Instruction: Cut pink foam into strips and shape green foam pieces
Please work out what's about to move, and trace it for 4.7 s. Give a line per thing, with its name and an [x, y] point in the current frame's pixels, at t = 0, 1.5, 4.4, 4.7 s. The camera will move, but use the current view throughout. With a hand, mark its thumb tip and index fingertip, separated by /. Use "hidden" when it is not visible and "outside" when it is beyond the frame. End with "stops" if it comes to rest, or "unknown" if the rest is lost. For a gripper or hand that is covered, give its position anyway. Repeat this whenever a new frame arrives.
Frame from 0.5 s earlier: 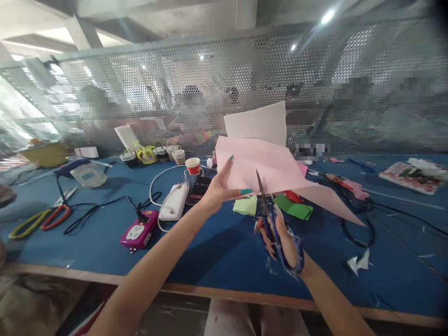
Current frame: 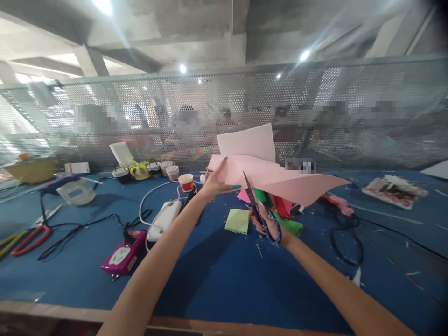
right hand: [259, 203]/[251, 215] [251, 214]/[253, 220] [259, 214]/[256, 224] [260, 214]/[257, 225]

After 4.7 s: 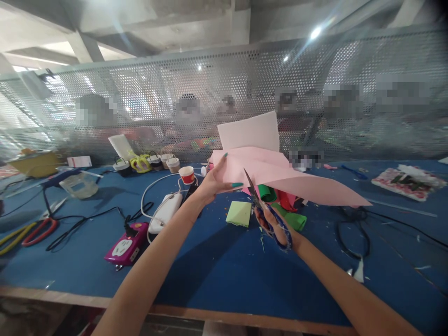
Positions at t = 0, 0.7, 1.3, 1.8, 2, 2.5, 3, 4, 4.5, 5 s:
left hand: [237, 186]/[226, 155] [238, 185]/[225, 155] [239, 185]/[223, 154] [240, 186]/[224, 155] [240, 186]/[224, 155] [241, 186]/[224, 155] [241, 186]/[224, 154] [243, 186]/[224, 154] [247, 190]/[229, 157] [246, 190]/[228, 156]

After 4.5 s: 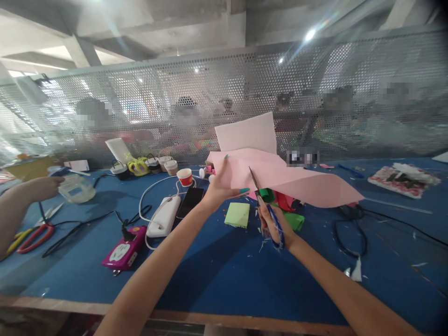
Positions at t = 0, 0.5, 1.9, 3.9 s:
pink foam sheet: [268, 173] [268, 173] [270, 175] [273, 188]
blue-handled scissors: [265, 206] [265, 206] [269, 205] [272, 239]
left hand: [244, 191]/[226, 159] [244, 191]/[226, 158] [251, 199]/[233, 162] [251, 228]/[232, 192]
right hand: [259, 204]/[261, 218] [258, 204]/[264, 220] [262, 200]/[264, 218] [258, 223]/[265, 248]

